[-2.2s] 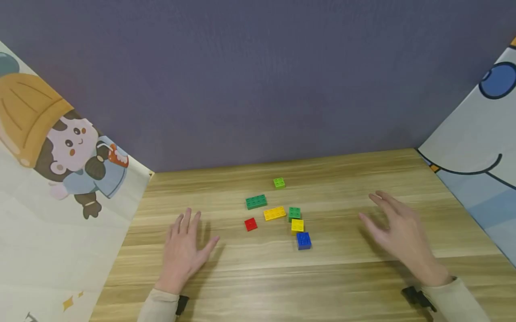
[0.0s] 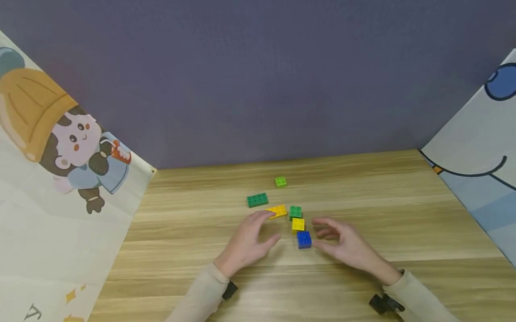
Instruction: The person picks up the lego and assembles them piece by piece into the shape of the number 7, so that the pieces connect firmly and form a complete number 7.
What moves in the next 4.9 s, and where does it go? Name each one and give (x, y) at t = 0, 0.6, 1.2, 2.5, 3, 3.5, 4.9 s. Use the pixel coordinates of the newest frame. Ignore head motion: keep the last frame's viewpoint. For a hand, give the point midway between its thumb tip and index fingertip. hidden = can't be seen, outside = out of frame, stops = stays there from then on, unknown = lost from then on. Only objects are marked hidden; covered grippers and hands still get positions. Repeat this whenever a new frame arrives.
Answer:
blue square brick: (304, 240) (304, 240) (304, 240) (305, 239) (307, 238) (309, 234) (305, 219)
left hand: (280, 226) (293, 225) (299, 225) stops
right hand: (315, 235) (312, 239) (311, 240) (309, 241) (310, 239) (313, 234) (310, 219)

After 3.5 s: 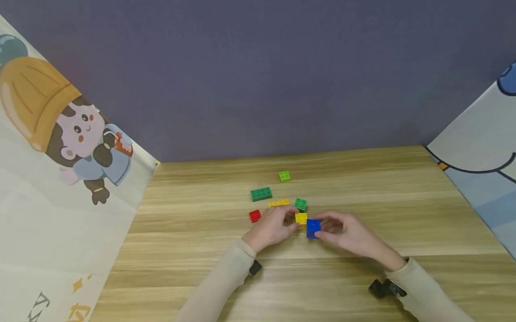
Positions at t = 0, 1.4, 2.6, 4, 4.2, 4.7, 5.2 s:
blue square brick: (314, 229) (310, 214) (303, 215) stops
right hand: (317, 229) (314, 214) (307, 216) (307, 217) (307, 217) (306, 218) (310, 200)

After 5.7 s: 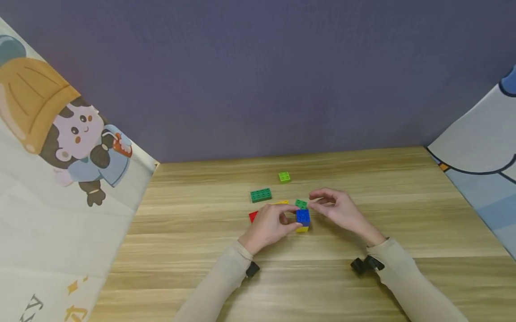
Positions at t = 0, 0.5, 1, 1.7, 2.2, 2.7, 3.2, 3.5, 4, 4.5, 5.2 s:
left hand: (304, 219) (304, 219) (300, 230) stops
right hand: (312, 202) (310, 206) (305, 216) (305, 215) (306, 214) (306, 212) (308, 211) (310, 209) (311, 209) stops

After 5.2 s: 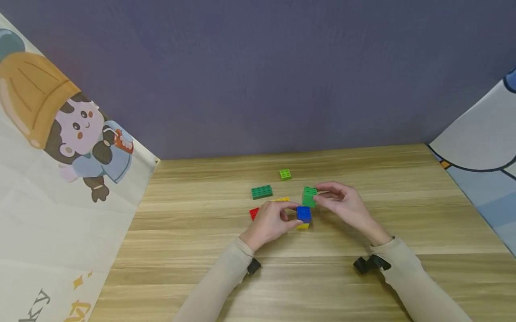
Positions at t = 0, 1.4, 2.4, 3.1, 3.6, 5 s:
green square brick: (310, 196) (306, 207) stops
left hand: (305, 216) (304, 217) (304, 217) (304, 217) (305, 218) (285, 206)
right hand: (318, 194) (313, 207) (311, 210) stops

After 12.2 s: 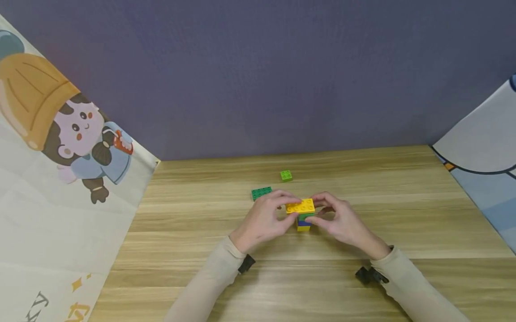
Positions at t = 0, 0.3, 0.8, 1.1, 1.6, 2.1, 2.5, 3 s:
left hand: (302, 211) (301, 211) (301, 210) (302, 211) (302, 210) (302, 210) (297, 211) (286, 211)

